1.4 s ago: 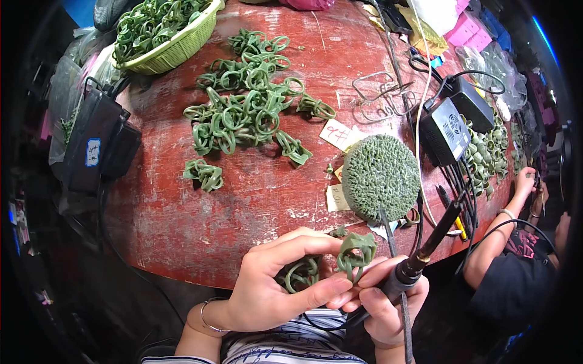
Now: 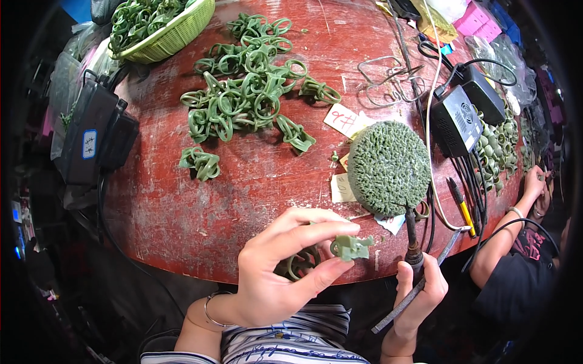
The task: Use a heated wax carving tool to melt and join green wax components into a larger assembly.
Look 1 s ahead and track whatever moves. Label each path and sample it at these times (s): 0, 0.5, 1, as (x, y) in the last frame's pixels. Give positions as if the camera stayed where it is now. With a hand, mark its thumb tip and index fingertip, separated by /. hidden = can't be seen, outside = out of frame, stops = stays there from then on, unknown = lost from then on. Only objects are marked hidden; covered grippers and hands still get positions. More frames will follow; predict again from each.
green wax ring cluster: (351, 248) (341, 240) (337, 232)
bunch of green wax rings: (300, 263) (301, 258) (300, 251)
black heated wax carving tool: (414, 254) (407, 252) (378, 274)
flat gray metal file: (420, 284) (414, 283) (393, 298)
left hand: (344, 264)/(346, 229) (338, 250)/(348, 223) (334, 240)/(345, 219)
right hand: (396, 264)/(414, 256) (389, 264)/(410, 257) (352, 292)/(376, 274)

